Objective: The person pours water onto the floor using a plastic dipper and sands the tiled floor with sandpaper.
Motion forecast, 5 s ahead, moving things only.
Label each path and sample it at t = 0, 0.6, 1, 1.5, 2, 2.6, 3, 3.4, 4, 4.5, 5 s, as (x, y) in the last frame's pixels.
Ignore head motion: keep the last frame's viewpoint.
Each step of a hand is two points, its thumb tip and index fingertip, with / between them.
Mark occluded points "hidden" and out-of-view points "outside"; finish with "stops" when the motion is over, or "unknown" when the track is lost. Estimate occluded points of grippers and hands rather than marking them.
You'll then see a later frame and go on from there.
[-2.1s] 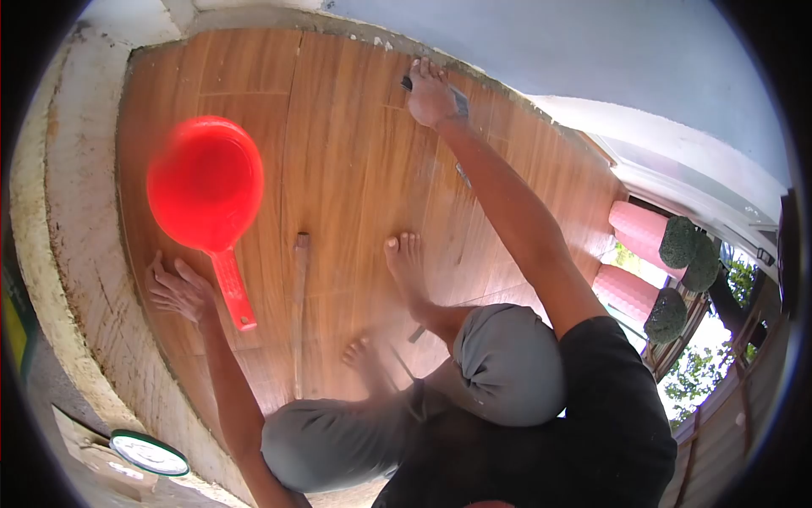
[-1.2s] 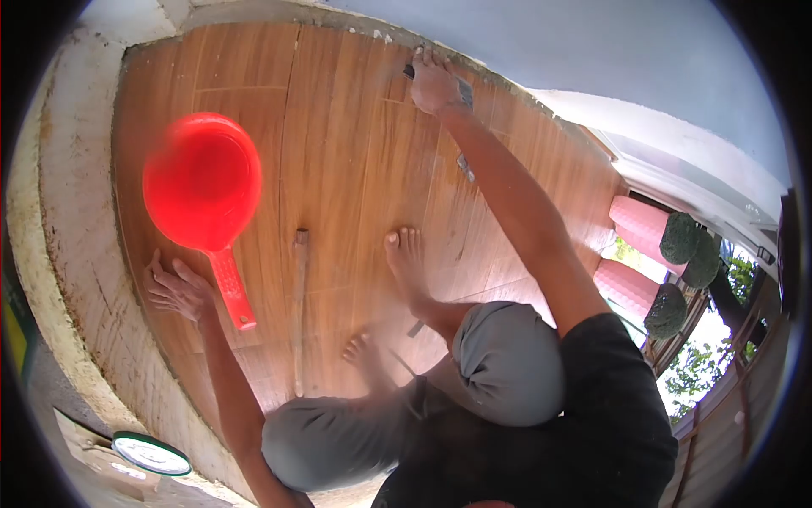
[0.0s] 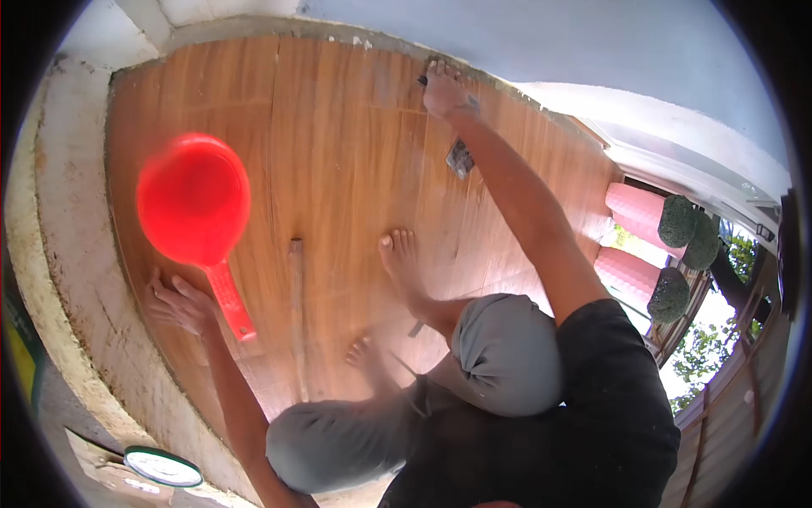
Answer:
folded dark gray sandpaper: (449, 94) (456, 105) (437, 118) (443, 94) (429, 135) (420, 119) (450, 93) (463, 103) (486, 144) (474, 175) (485, 185)
left hand: (176, 274)/(155, 268) (175, 271)/(155, 266) (175, 270)/(156, 271) (175, 271)/(154, 270) (174, 270)/(153, 267) (177, 274)/(157, 268) (173, 272)/(154, 272) (176, 273)/(154, 270) (145, 248)/(135, 226) (182, 169)/(189, 185) (392, 74)/(392, 73)
right hand: (424, 97)/(426, 68) (435, 105)/(435, 79) (419, 106)/(418, 76) (420, 97)/(418, 68) (411, 128)/(406, 94) (396, 108)/(401, 78) (427, 93)/(433, 65) (450, 102)/(448, 68) (480, 166)/(485, 129) (477, 193)/(476, 159) (488, 199)/(488, 168)

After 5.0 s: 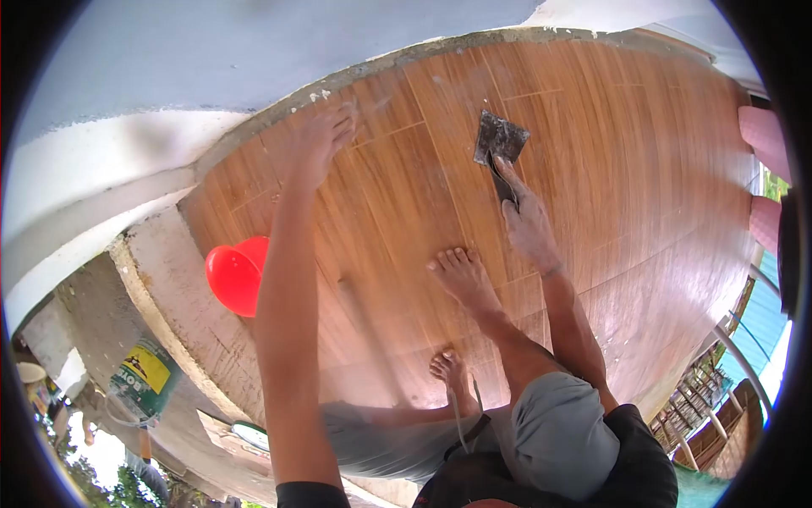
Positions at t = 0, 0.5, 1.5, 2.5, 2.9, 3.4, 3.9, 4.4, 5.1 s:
folded dark gray sandpaper: (504, 185) (500, 164) (444, 91) (405, 113) (406, 146) (373, 123) (390, 127) (396, 160) (389, 141)
left hand: (335, 121)/(347, 113) (355, 121)/(333, 99) (332, 203)/(288, 166) (326, 199)/(285, 163) (328, 200)/(286, 166) (324, 195)/(283, 162) (331, 201)/(289, 165) unknown
right hand: (513, 202)/(502, 161) (512, 189)/(505, 145) (421, 96)/(400, 68) (383, 117)/(366, 90) (393, 156)/(366, 132) (362, 138)/(336, 117) (380, 142)/(350, 118) (385, 172)/(353, 151) (376, 155)/(349, 132)

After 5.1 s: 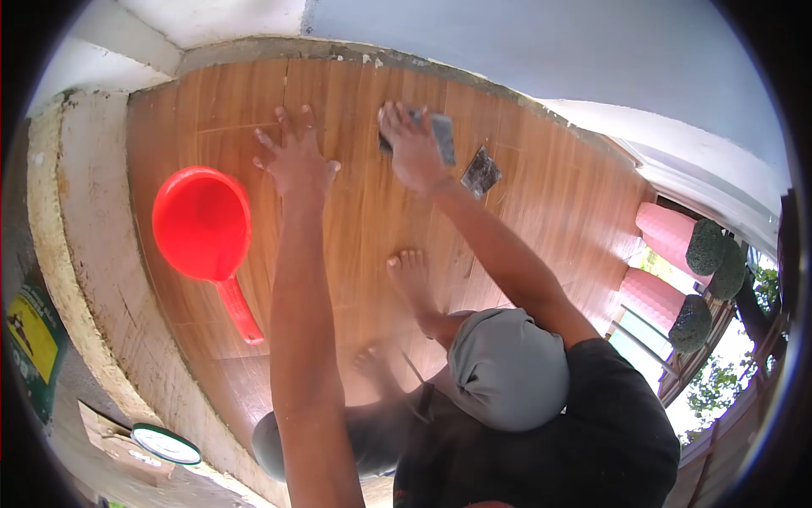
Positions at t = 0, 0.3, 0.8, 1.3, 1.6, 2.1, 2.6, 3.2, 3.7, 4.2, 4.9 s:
folded dark gray sandpaper: (419, 137) (419, 141) (405, 114) (419, 117) (447, 125) (457, 160) (451, 115) (460, 194) (393, 108) (386, 137) (407, 142)
right hand: (396, 143)/(385, 110) (398, 147)/(384, 112) (382, 115)/(369, 85) (400, 123)/(388, 91) (432, 124)/(422, 87) (439, 160)/(431, 129) (432, 115)/(429, 75) (471, 193)/(457, 173) (509, 271)/(515, 263) (462, 264)/(465, 257) (456, 265)/(458, 257)

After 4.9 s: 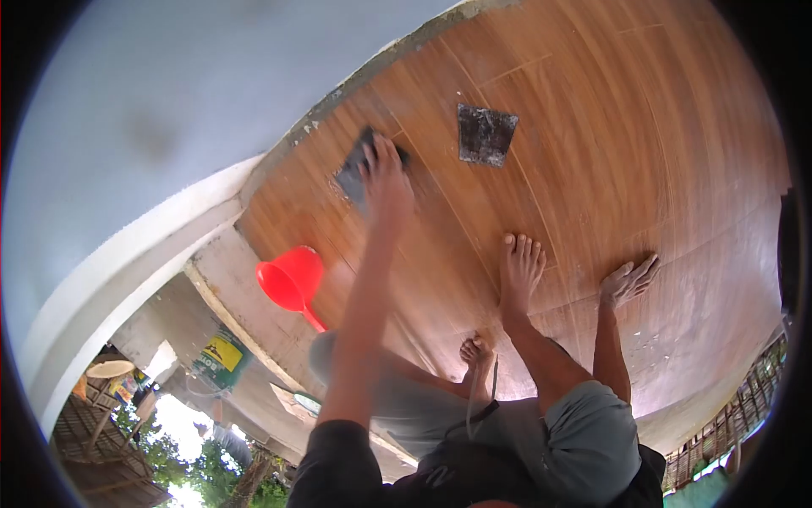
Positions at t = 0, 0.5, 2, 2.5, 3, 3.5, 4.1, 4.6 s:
folded dark gray sandpaper: (369, 168) (364, 158) (381, 142) (341, 132) (384, 145) (371, 140) (365, 135) (354, 175)
left hand: (400, 174)/(385, 141) (388, 158)/(379, 130) (408, 149)/(403, 117) (373, 134)/(362, 104) (406, 147)/(399, 114) (400, 141)/(390, 112) (387, 140)/(381, 110) (379, 162)/(370, 136)
right hand: (514, 250)/(515, 240) (514, 253)/(515, 239) (516, 251)/(518, 241) (634, 260)/(658, 257) (501, 257)/(517, 234) (507, 260)/(516, 244) (509, 261)/(510, 245) (508, 255)/(508, 245)

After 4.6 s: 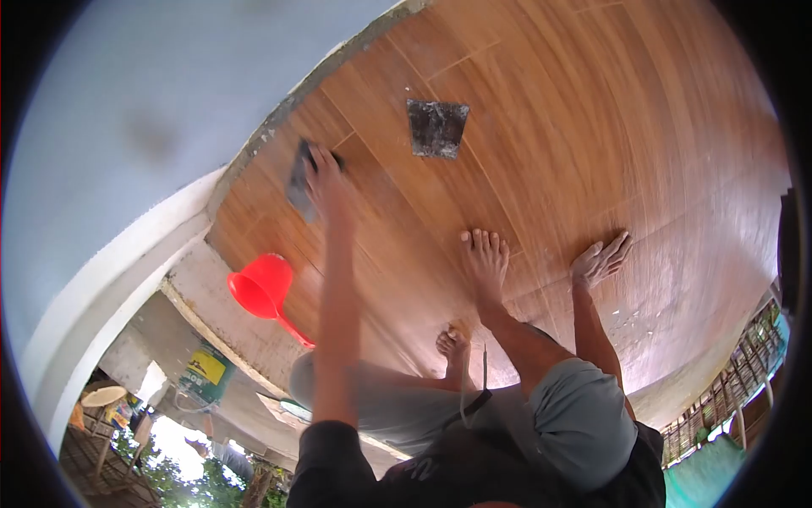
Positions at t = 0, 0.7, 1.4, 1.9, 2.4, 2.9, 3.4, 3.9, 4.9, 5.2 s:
folded dark gray sandpaper: (311, 179) (327, 175) (367, 195) (361, 205) (334, 188) (335, 175) (331, 154) (343, 241) (333, 229) (341, 217)
left hand: (334, 165)/(324, 140) (362, 177)/(354, 152) (395, 197)/(390, 166) (384, 205)/(378, 177) (358, 180)/(351, 153) (376, 196)/(370, 168) (359, 155)/(353, 123) (357, 238)/(346, 212) (348, 226)/(335, 200) (354, 211)/(342, 185)
right hand: (471, 245)/(471, 235) (474, 249)/(475, 239) (544, 244)/(575, 229) (465, 249)/(488, 222) (465, 253)/(481, 227) (471, 253)/(481, 230) (472, 252)/(475, 232) stops

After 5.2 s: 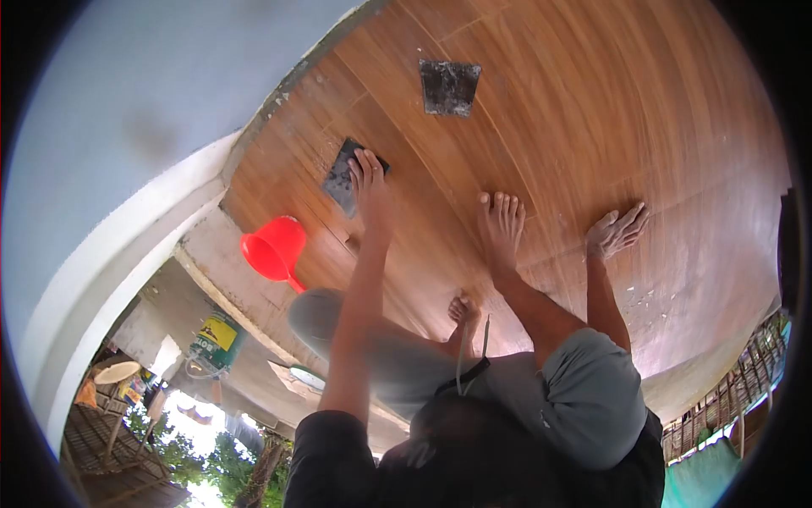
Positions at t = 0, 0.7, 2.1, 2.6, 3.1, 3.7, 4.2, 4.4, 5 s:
folded dark gray sandpaper: (354, 177) (357, 156) (294, 180) (290, 181) (285, 163) (292, 163) (315, 167) (271, 153) (276, 148)
left hand: (368, 171)/(356, 144) (380, 157)/(375, 129) (312, 173)/(297, 155) (311, 178)/(294, 160) (303, 158)/(289, 137) (301, 158)/(290, 139) (330, 161)/(319, 140) (289, 142)/(277, 124) (297, 147)/(288, 125)
right hand: (490, 209)/(490, 199) (490, 208)/(490, 197) (476, 197)/(500, 191) (487, 208)/(488, 194) stops

